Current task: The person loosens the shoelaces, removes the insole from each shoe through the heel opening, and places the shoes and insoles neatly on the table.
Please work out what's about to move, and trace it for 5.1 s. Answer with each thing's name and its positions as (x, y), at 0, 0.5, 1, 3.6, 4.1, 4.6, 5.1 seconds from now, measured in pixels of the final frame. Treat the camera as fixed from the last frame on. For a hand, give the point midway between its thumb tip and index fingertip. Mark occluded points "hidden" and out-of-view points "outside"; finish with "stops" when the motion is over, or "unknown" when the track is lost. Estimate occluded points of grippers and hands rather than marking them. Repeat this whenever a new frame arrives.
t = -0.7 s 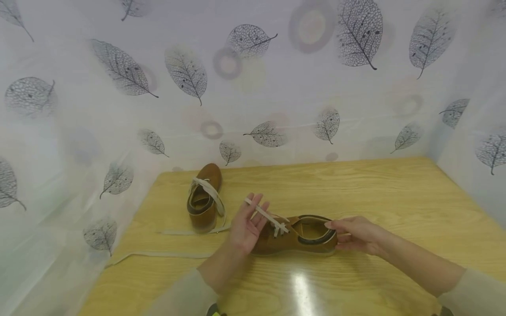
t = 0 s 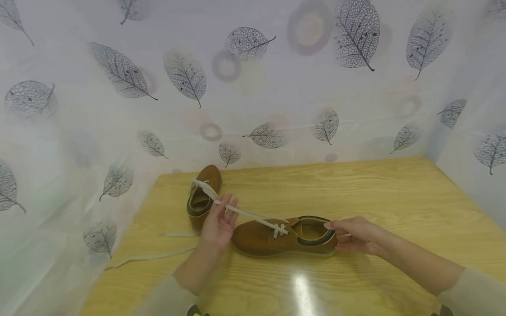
beige shoelace: (221, 205) (211, 208) (203, 214) hidden (194, 250) stops
left hand: (224, 198) (212, 200) (198, 204) unknown

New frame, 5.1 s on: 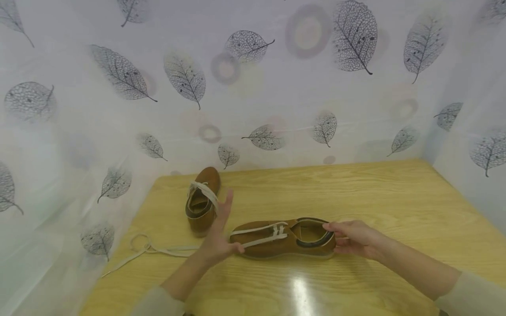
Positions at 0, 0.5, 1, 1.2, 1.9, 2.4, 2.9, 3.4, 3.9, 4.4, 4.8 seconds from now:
left hand: (236, 220) (270, 230) (274, 233) stops
right hand: (326, 230) (325, 231) (324, 232) (325, 231) (315, 224) (314, 239) (307, 237) (313, 241) (304, 235) (301, 225) (304, 220)

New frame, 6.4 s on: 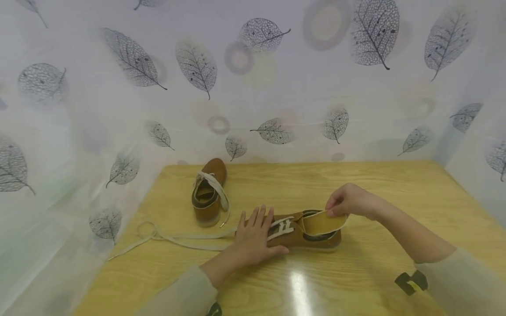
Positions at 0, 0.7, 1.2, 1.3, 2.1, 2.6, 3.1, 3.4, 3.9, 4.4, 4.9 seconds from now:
tan insole: (323, 223) (322, 224) (326, 222) (327, 222) (330, 221) (330, 220) (330, 220) (331, 220) (333, 218) (335, 218) (337, 217)
right hand: (327, 215) (328, 218) (327, 232) (327, 232) (340, 228) (336, 228) (332, 230) (336, 228) (343, 224) (346, 223) (333, 227)

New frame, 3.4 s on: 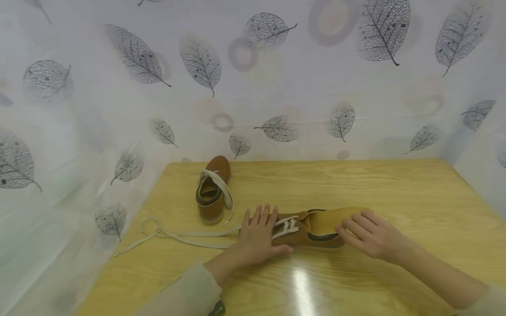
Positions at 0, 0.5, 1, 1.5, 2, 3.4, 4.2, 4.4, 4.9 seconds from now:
tan insole: (337, 219) (339, 218) (341, 218) (343, 217) (345, 217) (353, 216) (352, 218) (354, 218) (358, 216)
right hand: (342, 228) (349, 225) (352, 223) (339, 227) (343, 228) (354, 226) (342, 230) (347, 230) (353, 228)

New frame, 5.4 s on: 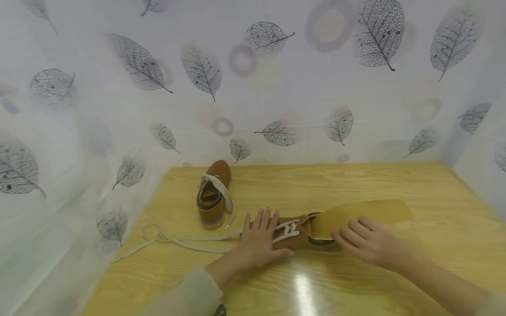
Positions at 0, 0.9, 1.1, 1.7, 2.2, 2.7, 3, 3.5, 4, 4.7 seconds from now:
tan insole: (358, 215) (367, 215) (372, 215) (403, 207) (414, 208) (420, 221) (418, 222) stops
right hand: (339, 233) (350, 231) (357, 228) (388, 216) (400, 215) (409, 228) (408, 230) (402, 231) (404, 234) (396, 228)

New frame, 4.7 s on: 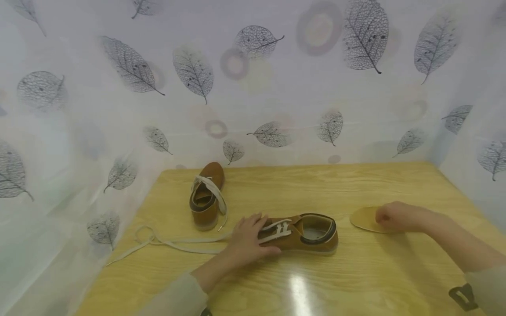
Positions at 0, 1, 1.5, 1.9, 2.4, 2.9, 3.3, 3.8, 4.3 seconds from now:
brown leather shoe: (286, 234) (286, 234) (286, 234) (286, 234) (286, 234) (289, 229) (293, 224) (298, 220) (306, 216)
beige shoelace: (195, 246) (195, 246) (195, 246) (195, 246) (195, 246) (202, 243) (207, 240) (214, 237) (223, 233)
left hand: (274, 233) (257, 237) (271, 262) (295, 256) (306, 242) (295, 239) (292, 233) (297, 229) (301, 220)
right hand: (384, 225) (347, 220) (327, 216) (317, 214) (315, 217) (318, 220) (318, 222) (321, 224) (325, 220)

